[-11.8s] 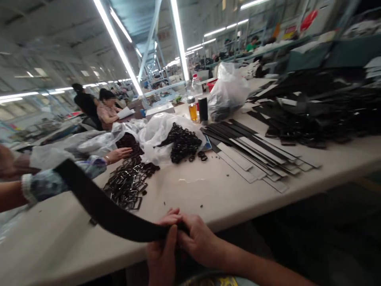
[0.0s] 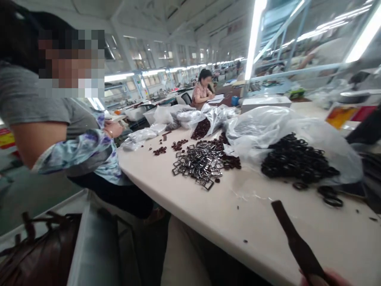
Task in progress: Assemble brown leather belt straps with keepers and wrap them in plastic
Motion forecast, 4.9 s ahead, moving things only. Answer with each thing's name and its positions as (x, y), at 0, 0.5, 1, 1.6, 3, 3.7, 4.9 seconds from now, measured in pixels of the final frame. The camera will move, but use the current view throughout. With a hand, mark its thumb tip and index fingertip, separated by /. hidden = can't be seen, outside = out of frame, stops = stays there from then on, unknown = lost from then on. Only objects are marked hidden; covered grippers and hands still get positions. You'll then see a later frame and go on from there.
brown leather belt strap: hidden (304, 263) (314, 271) (312, 283) (311, 279) (235, 227) (170, 255)
clear plastic sleeve: hidden hidden hidden hidden (227, 154) (214, 227) (128, 225)

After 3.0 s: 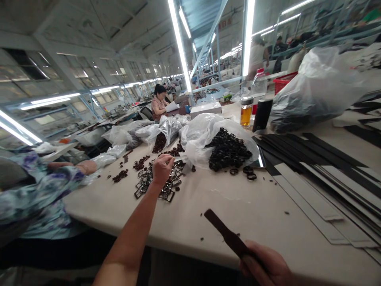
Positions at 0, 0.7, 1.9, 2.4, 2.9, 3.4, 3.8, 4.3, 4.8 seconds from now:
brown leather belt strap: (238, 245) (178, 232) outside outside outside (132, 279) (134, 280) (133, 277) (122, 276)
clear plastic sleeve: (178, 161) (165, 240) outside (86, 281) (89, 281) (92, 283) (96, 283) (102, 280) (109, 275)
left hand: (173, 158)/(174, 160) (152, 259)/(159, 258) (63, 283)/outside (87, 280)/(84, 280) (91, 280)/(86, 278) (95, 278)/(91, 279) (93, 280)/(89, 283) (104, 275)/(102, 279) (125, 275)/(132, 271)
right hand: (244, 254)/(242, 263) (170, 232)/(170, 232) outside outside outside (134, 285)/outside outside (138, 284)/outside outside

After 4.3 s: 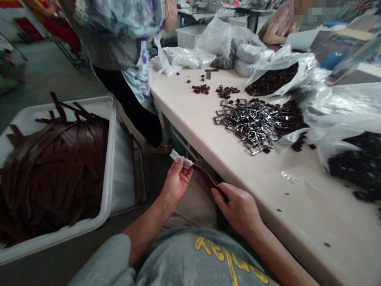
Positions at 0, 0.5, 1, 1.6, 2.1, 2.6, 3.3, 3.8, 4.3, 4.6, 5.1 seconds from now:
brown leather belt strap: (208, 180) (197, 171) (200, 177) (209, 184) (219, 204) (216, 171) (225, 182) (239, 203) (289, 260) (275, 240) (279, 236)
clear plastic sleeve: (180, 160) (187, 162) (191, 167) (203, 175) (212, 197) (208, 157) (227, 185) (265, 231) outside hidden hidden
left hand: (182, 158)/(181, 160) (202, 174)/(201, 173) (209, 187)/(211, 187) (218, 193)/(222, 189) (196, 174)/(200, 171) (234, 187)/(237, 188) (220, 169)/(217, 162) (216, 172)/(214, 161) (248, 209)/(240, 200) (281, 237)/(263, 228) (285, 238)/(270, 222)
right hand: (215, 189)/(218, 199) (205, 185)/(205, 192) (210, 194)/(211, 205) (213, 193)/(216, 206) (228, 209)/(229, 221) (233, 194)/(227, 203) (242, 209)/(241, 222) (278, 240)/(275, 256) outside (274, 240)/(266, 233) (289, 249)/(269, 236)

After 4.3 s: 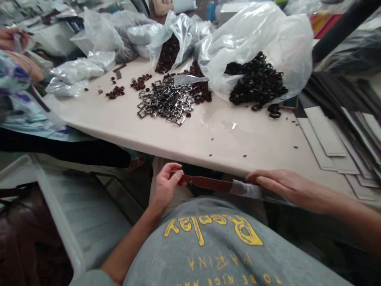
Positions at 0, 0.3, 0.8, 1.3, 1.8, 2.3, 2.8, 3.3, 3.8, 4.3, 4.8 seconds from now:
brown leather belt strap: (219, 185) (212, 178) (212, 174) (224, 173) (246, 171) (251, 165) (234, 159) (234, 162) (234, 162) (230, 161) (230, 162)
small brown keeper loop: hidden hidden hidden hidden hidden (196, 114) (208, 143) (213, 150) (220, 156) (220, 157) (225, 158)
left hand: (183, 171)/(180, 167) (211, 173)/(205, 175) (212, 173)/(206, 168) (221, 174)/(223, 169) (196, 124)/(199, 122) (197, 114)/(198, 114) (213, 141)/(206, 139) (217, 149)/(210, 146) (224, 153)/(216, 150) (218, 155)/(217, 154) (223, 158)/(218, 145)
right hand: (249, 178)/(247, 184) (208, 179)/(207, 177) (216, 178)/(211, 178) (230, 174)/(225, 180) (243, 168)/(238, 174) (247, 162)/(242, 167) (234, 157)/(229, 164) (233, 161)/(230, 168) (240, 163)/(236, 172) (231, 161)/(230, 170) (227, 161)/(226, 166)

